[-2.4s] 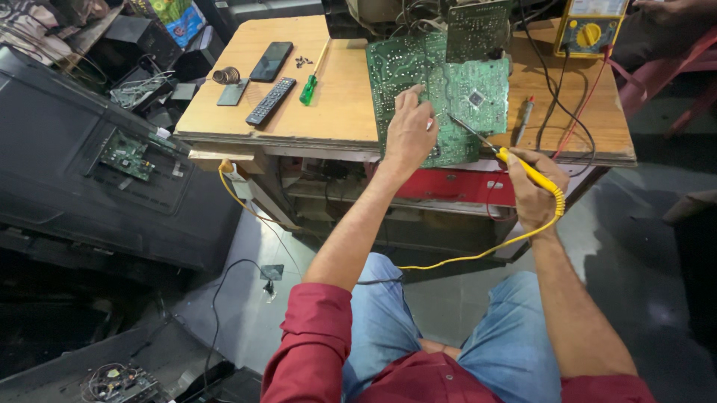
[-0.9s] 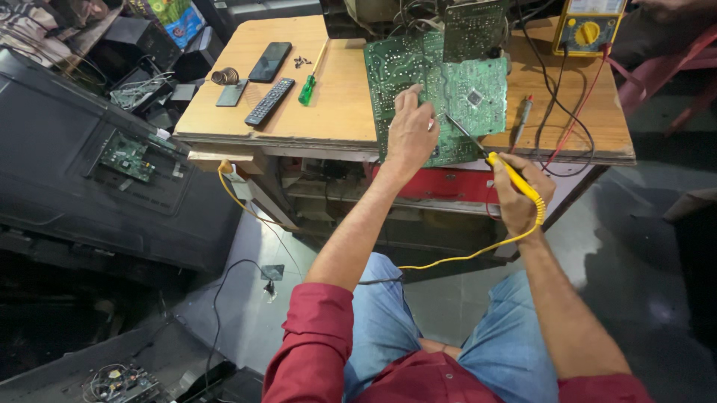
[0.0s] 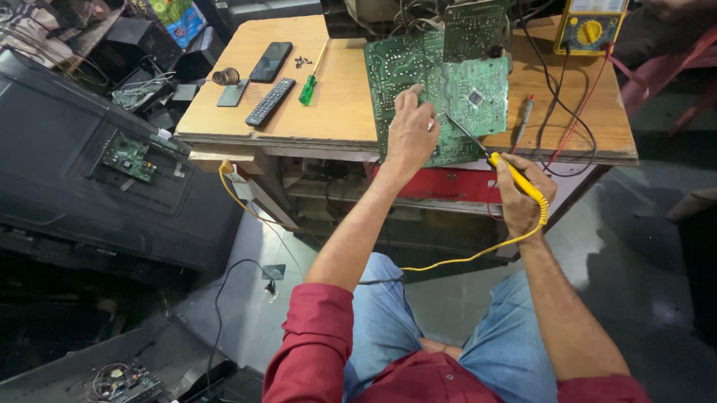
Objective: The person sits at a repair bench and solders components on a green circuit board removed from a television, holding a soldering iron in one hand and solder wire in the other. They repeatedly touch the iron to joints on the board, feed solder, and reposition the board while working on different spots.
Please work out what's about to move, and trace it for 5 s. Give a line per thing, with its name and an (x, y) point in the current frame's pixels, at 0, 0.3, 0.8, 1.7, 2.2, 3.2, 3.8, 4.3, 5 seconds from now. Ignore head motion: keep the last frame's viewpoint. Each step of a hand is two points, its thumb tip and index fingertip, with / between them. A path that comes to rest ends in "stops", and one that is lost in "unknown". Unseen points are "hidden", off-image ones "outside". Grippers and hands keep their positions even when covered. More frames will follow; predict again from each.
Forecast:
yellow soldering iron: (499, 161) (502, 162) (509, 155) (513, 148) (513, 147) (516, 148) (529, 152) (555, 185) (527, 171)
small spool of solder wire: (431, 125) (430, 124) (432, 123) (433, 123) (433, 122) (431, 123) (428, 126) (416, 131) (405, 124)
left hand: (434, 119)/(429, 116) (433, 119)/(428, 116) (433, 117)/(429, 114) (434, 117)/(431, 114) (435, 117)/(431, 114) (432, 117)/(428, 113) (431, 120)/(426, 118) (424, 125)/(419, 122) (412, 119)/(407, 118)
right hand: (502, 164)/(503, 156) (505, 164)/(507, 157) (513, 157)/(513, 150) (519, 148)/(515, 143) (519, 147)/(516, 141) (524, 149)/(521, 144) (538, 155)/(531, 148) (568, 186)/(561, 178) (537, 173)/(531, 164)

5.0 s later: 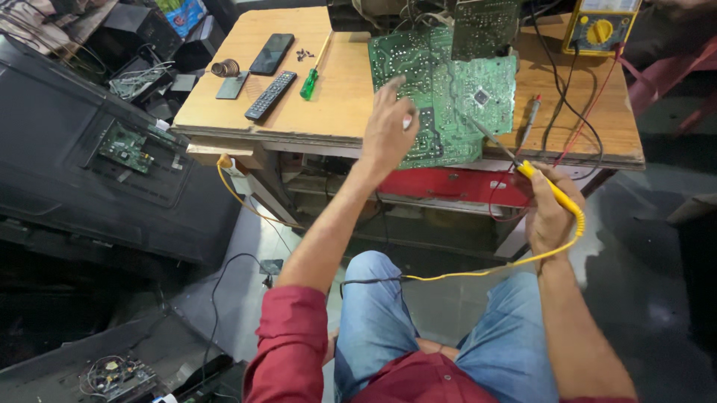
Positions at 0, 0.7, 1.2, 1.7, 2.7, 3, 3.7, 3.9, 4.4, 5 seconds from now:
yellow soldering iron: (530, 172) (503, 130) (502, 129) (500, 129) (495, 131) (494, 131) (497, 130) (495, 130) (492, 132) (487, 135)
small spool of solder wire: (408, 121) (415, 71) (423, 74) stops
left hand: (415, 116)/(409, 116) (421, 73)/(416, 68) (426, 71)/(424, 67) (426, 75)/(428, 68) (426, 70)/(426, 70) (426, 66)/(425, 68) (424, 68)/(422, 67) stops
right hand: (541, 175)/(535, 165) (507, 135)/(506, 124) (504, 137)/(506, 124) (503, 136)/(506, 123) (498, 140)/(502, 127) (495, 137)/(500, 125) (497, 137)/(503, 128) (496, 137)/(500, 125) (494, 138)/(499, 126) (487, 144)/(493, 130)

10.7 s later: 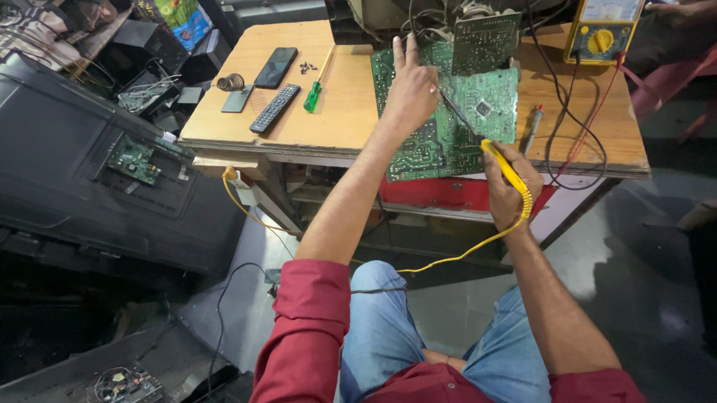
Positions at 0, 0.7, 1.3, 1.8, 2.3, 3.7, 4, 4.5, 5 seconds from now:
yellow soldering iron: (490, 149) (489, 150) (491, 149) (504, 155) (472, 211) (495, 224) (513, 217) (496, 176) (479, 164)
small spool of solder wire: (434, 90) (433, 90) (430, 90) (417, 89) (429, 213) (451, 247) (448, 244) (380, 157) (387, 143)
left hand: (430, 85)/(428, 85) (429, 84)/(429, 84) (427, 87)/(427, 85) (424, 85)/(421, 84) (446, 216)/(445, 215) (473, 249)/(471, 247) (467, 247)/(466, 246) (395, 147)/(391, 148) (400, 133)/(394, 131)
right hand: (490, 156)/(495, 143) (490, 158)/(495, 145) (493, 158)/(498, 145) (509, 162)/(511, 150) (464, 222)/(464, 208) (485, 237)/(487, 233) (502, 225)/(505, 225) (496, 184)/(499, 170) (482, 169)/(481, 159)

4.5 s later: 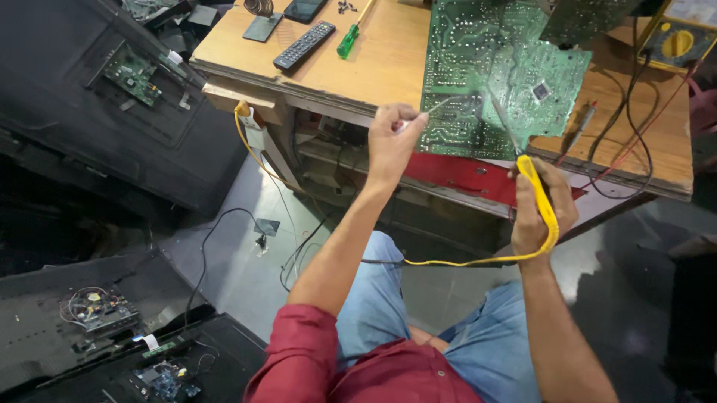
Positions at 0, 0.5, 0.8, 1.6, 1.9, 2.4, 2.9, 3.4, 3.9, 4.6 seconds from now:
yellow soldering iron: (527, 169) (510, 153) (512, 152) (517, 149) (514, 149) (514, 150) (511, 150) (514, 150) (514, 157) (508, 147)
small spool of solder wire: (406, 124) (414, 111) stops
left hand: (424, 117)/(419, 117) (430, 103)/(425, 100) (434, 100)/(428, 98) (436, 100)/(430, 96) (436, 100)/(431, 97) (436, 99)/(431, 98) (436, 99)/(430, 102) (435, 100)/(430, 103) (430, 105)/(423, 106) (433, 99)/(427, 102)
right hand: (524, 178)/(531, 163) (512, 159)/(513, 149) (515, 158)/(517, 146) (523, 154)/(520, 143) (519, 155)/(520, 143) (517, 155)/(518, 144) (515, 156)/(515, 144) (516, 156)/(516, 145) (518, 163)/(518, 151) (512, 153)/(512, 142)

